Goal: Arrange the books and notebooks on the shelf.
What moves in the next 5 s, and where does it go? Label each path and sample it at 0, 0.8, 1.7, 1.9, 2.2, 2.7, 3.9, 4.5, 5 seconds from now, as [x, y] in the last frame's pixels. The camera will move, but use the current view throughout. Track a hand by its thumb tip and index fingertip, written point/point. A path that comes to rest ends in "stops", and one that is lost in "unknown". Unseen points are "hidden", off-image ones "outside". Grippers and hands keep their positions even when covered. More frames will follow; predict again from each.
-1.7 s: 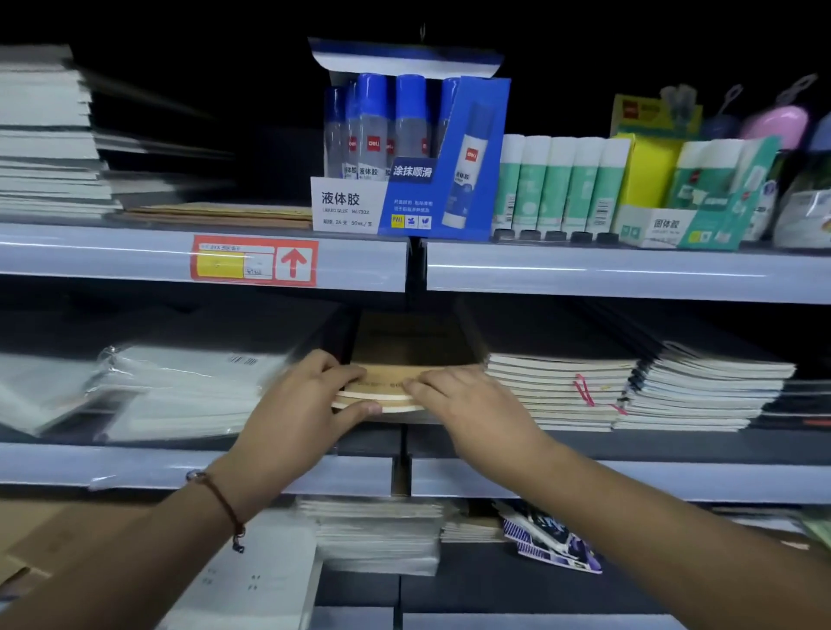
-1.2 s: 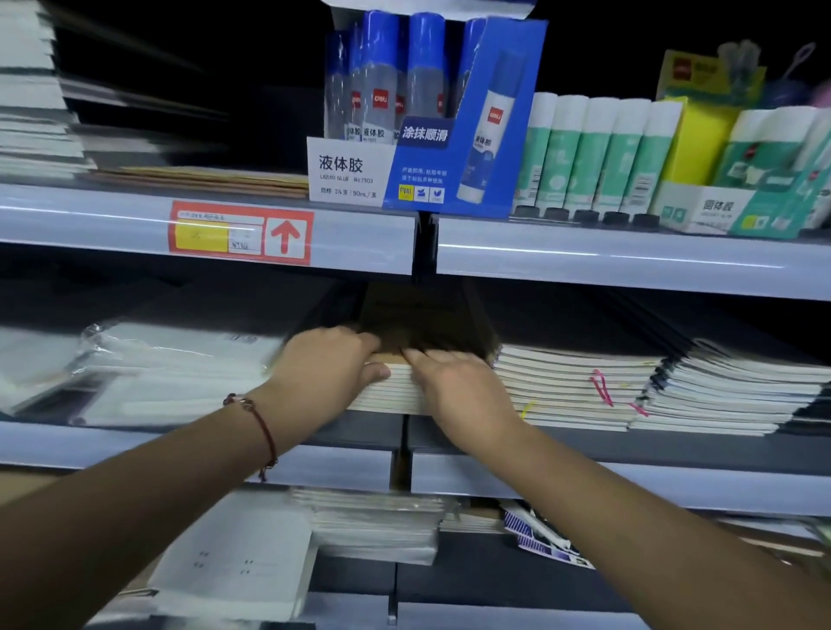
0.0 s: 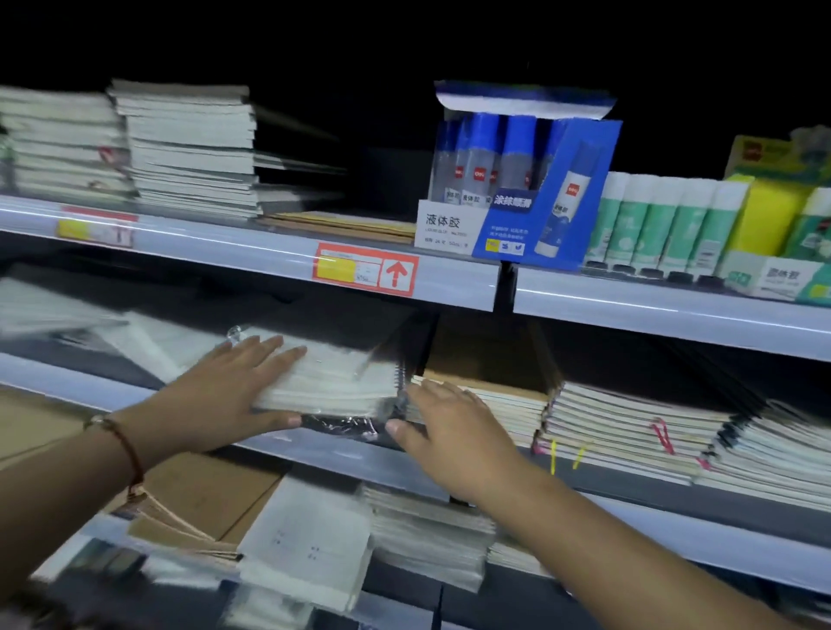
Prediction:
stack of plastic-wrapped notebooks: [331, 364] [300, 354] [323, 352] [330, 355] [329, 353] [335, 358] [339, 355] [348, 353] [346, 361]
stack of white spiral notebooks: [169, 340] [169, 340] [169, 340] [169, 340] [169, 340] [169, 340] [169, 340] [169, 340] [190, 335]
left hand: [299, 417]/[302, 344] [245, 404]/[277, 333] [302, 360]/[284, 345] [293, 354]/[275, 351] [293, 338]/[290, 341] [295, 343]/[282, 351] [280, 352]/[276, 331] [277, 355]/[277, 330] [127, 363]/[172, 327]
right hand: [388, 417]/[401, 375] [292, 400]/[354, 344] [325, 367]/[352, 331] [352, 367]/[380, 328] [337, 363]/[376, 325] [349, 379]/[373, 341] [357, 403]/[357, 376] [313, 404]/[343, 373] [217, 388]/[249, 354]

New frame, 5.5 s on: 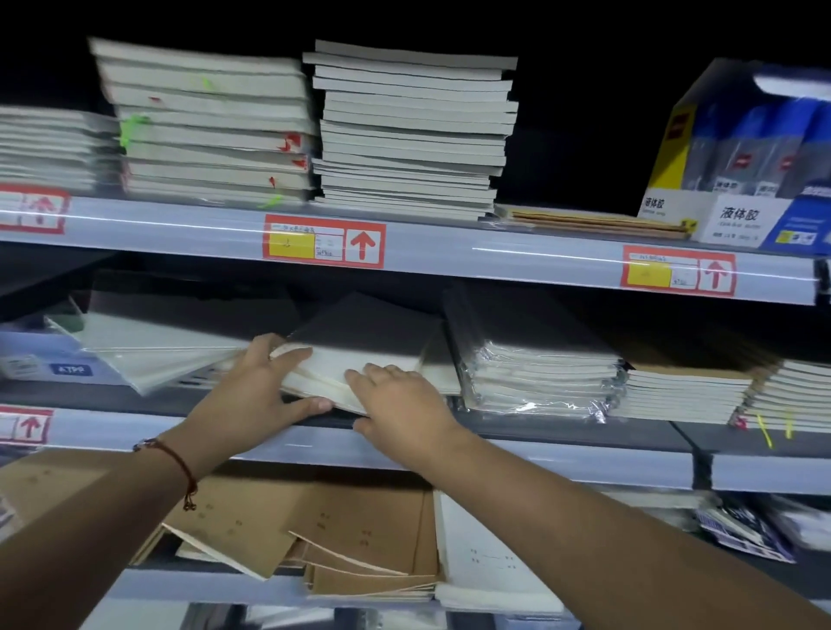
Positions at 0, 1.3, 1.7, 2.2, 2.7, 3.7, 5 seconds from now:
stack of white spiral notebooks: [364, 351] [389, 349] [382, 352] [391, 354] stops
stack of white notebooks with green spine: [175, 338] [175, 338] [175, 338] [232, 344] [240, 329] [261, 348] [261, 342]
left hand: [332, 403]/[310, 349] [346, 390]/[335, 348] [336, 387]/[337, 345] [136, 414]/[150, 337] [147, 385]/[161, 351] [147, 390]/[164, 320] [191, 350]/[182, 327]
right hand: [357, 415]/[353, 371] [414, 383]/[384, 346] [412, 392]/[382, 347] [200, 381]/[219, 348] [181, 374]/[167, 325] [218, 395]/[225, 350] [229, 363]/[256, 327]

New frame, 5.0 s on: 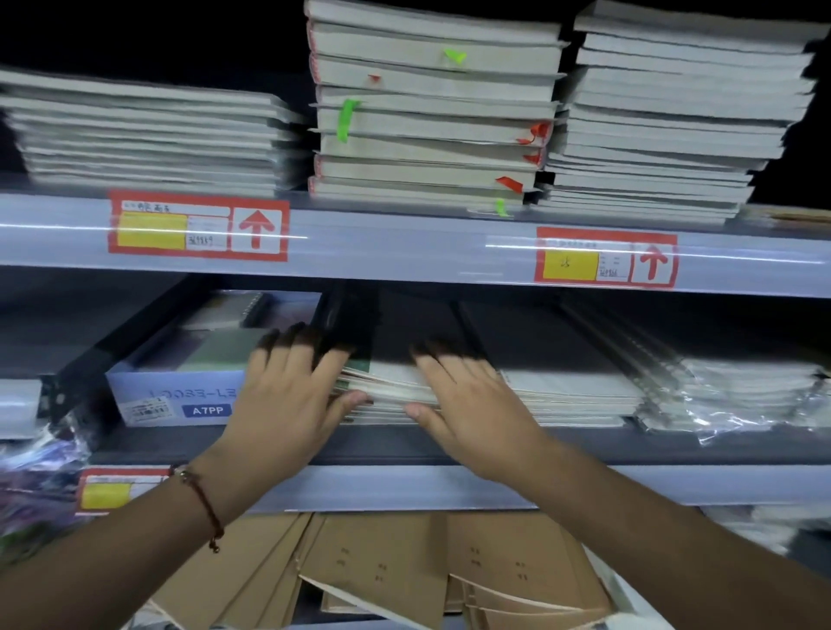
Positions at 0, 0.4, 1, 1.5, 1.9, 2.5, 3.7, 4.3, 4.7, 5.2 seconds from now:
left hand: [361, 386]/[332, 356] [363, 380]/[306, 345] [353, 390]/[318, 351] [348, 409]/[325, 349] [334, 406]/[330, 328] [357, 383]/[349, 339] outside/[382, 629] outside outside outside
right hand: [410, 399]/[415, 350] [438, 387]/[459, 340] [434, 384]/[454, 353] [422, 409]/[438, 356] [463, 424]/[474, 363] [419, 404]/[414, 346] outside/[548, 597] outside outside outside

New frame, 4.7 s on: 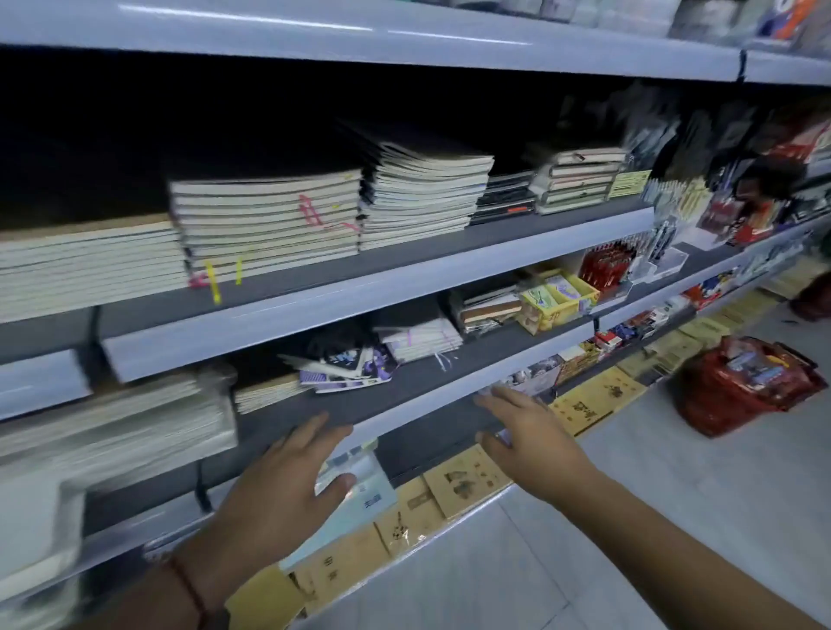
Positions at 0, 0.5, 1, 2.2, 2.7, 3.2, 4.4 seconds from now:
left hand: [355, 467]/[352, 414] [474, 329]/[465, 301] [492, 313]/[461, 315] [486, 316]/[460, 282] [488, 302]/[466, 313] [480, 320]/[488, 299] [434, 354]/[389, 333]
right hand: [477, 428]/[472, 389] [518, 327]/[509, 304] [512, 313]/[518, 299] [508, 296]/[500, 274] [510, 296]/[504, 280] [510, 319]/[501, 295] [436, 356]/[422, 337]

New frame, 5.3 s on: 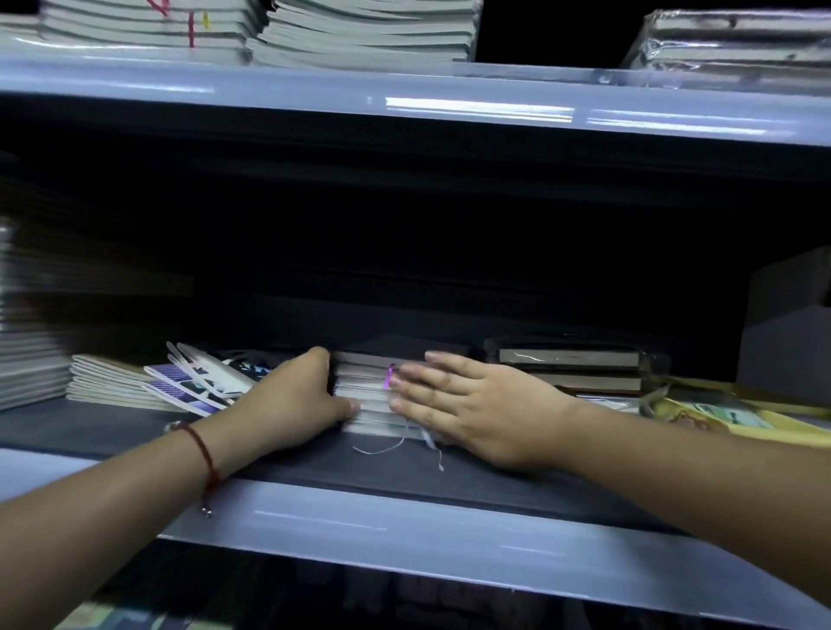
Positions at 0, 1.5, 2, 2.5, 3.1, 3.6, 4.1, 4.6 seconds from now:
stack of small white notebooks with ribbons: [383, 394] [405, 399] [402, 382] stops
stack of thin black and purple notebooks: [214, 379] [214, 379] [214, 379] [205, 383] [214, 387] [235, 390] [250, 395] [255, 397]
left hand: [366, 409]/[335, 383] [377, 416]/[354, 381] [253, 400]/[238, 317] [191, 393]/[208, 344] [216, 402]/[233, 341] [229, 383]/[197, 395] [209, 401]/[217, 378] [196, 405]/[191, 385]
right hand: [440, 420]/[403, 388] [454, 425]/[407, 418] [382, 421]/[366, 412] [227, 412]/[220, 353] [269, 408]/[226, 382] [300, 405]/[271, 392] [314, 399]/[255, 370] [316, 390]/[327, 392]

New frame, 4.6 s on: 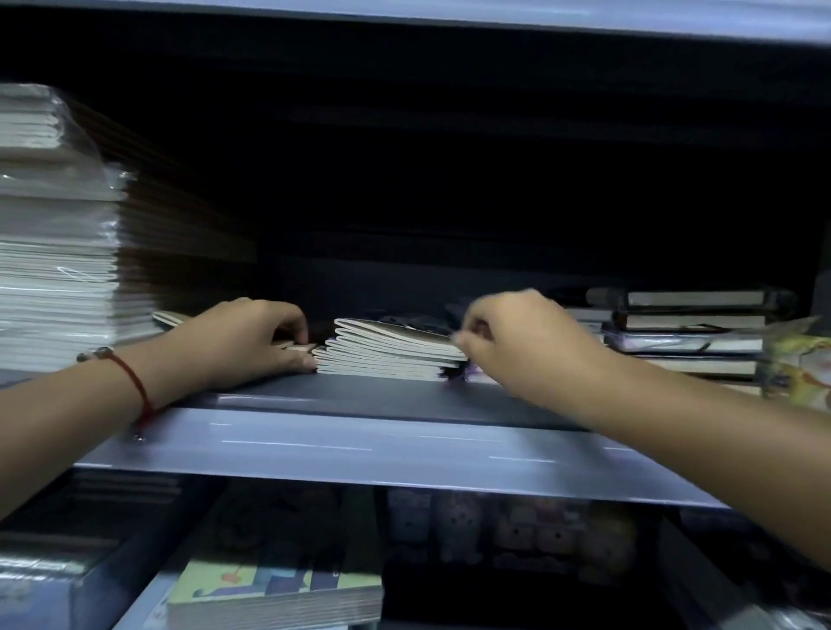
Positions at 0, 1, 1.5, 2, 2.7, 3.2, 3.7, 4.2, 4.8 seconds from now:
left hand: [319, 363]/[308, 345] [345, 344]/[334, 336] [332, 312]/[317, 340] [349, 340]/[323, 346] [355, 342]/[336, 349] [191, 280]/[196, 272] outside outside outside
right hand: [461, 338]/[464, 342] [394, 332]/[428, 331] [416, 307]/[422, 317] [410, 323]/[416, 328] [407, 358]/[407, 360] [367, 295]/[385, 272] outside/[104, 100] outside outside

